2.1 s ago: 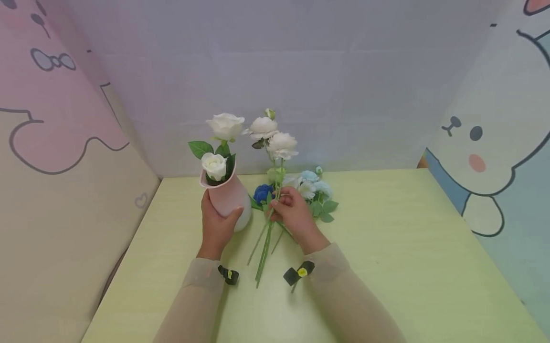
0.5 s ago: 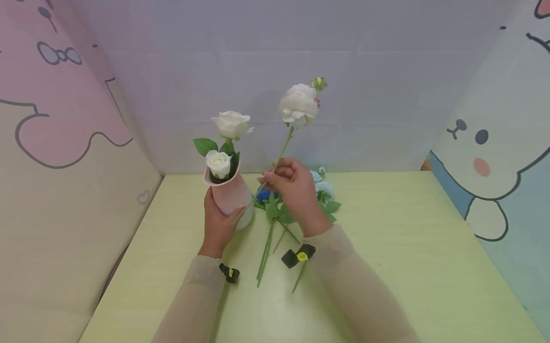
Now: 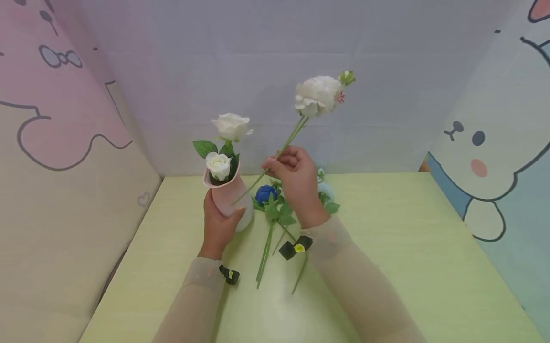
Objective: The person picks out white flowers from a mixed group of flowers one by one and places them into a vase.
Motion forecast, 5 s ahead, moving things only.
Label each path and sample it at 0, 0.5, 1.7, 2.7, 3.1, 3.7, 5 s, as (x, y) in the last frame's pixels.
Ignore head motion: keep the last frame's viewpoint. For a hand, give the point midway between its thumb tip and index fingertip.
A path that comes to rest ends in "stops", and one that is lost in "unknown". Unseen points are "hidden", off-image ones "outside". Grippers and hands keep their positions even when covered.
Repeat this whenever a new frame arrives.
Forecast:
white peony stem with two blooms and a green bud: (309, 111) (326, 92) (296, 86) (275, 107) (272, 114) (279, 126) (269, 140)
right hand: (270, 157) (279, 138) (255, 141) (241, 153) (238, 157) (243, 157) (244, 161)

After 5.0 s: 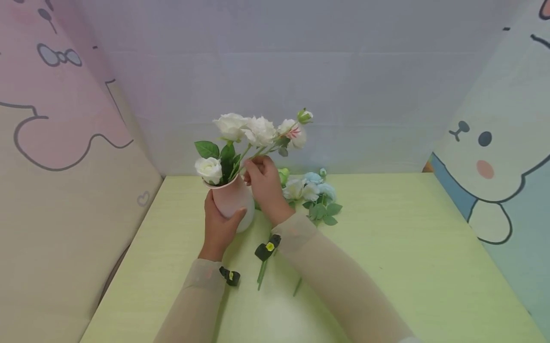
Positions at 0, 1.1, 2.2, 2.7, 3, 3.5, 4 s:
white peony stem with two blooms and a green bud: (270, 140) (256, 141) stops
right hand: (245, 161) (237, 160) (275, 181) (299, 189) (297, 197) (293, 207) (293, 210)

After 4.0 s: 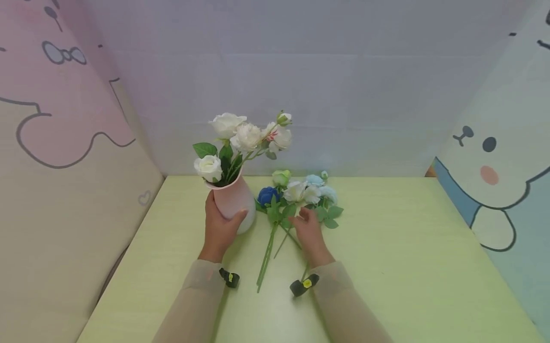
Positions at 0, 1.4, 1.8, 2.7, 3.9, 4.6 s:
white iris stem with yellow-streaked petals: (301, 194) (303, 194) (301, 193) (299, 183) (311, 178) (322, 170)
right hand: (294, 212) (291, 213) (292, 214) (291, 206) (292, 201) (295, 191)

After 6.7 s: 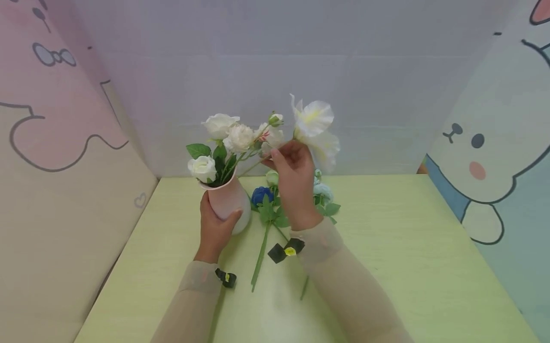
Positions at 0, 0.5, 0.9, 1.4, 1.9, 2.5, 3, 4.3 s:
white iris stem with yellow-streaked petals: (312, 132) (309, 127) (302, 136) (285, 144) (276, 151) (266, 155) (252, 158) (237, 162)
right hand: (274, 149) (270, 145) (263, 153) (252, 161) (243, 169) (236, 174) (232, 174) (236, 172)

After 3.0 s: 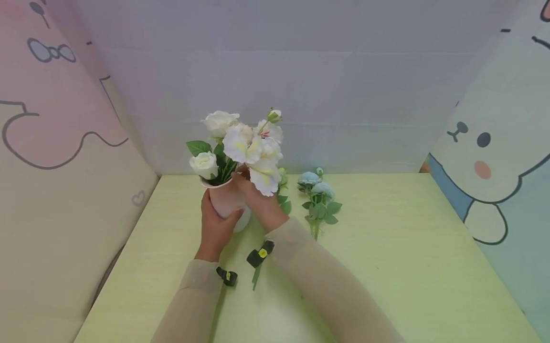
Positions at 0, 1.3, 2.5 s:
white iris stem with yellow-streaked petals: (253, 156) (238, 160) (233, 167)

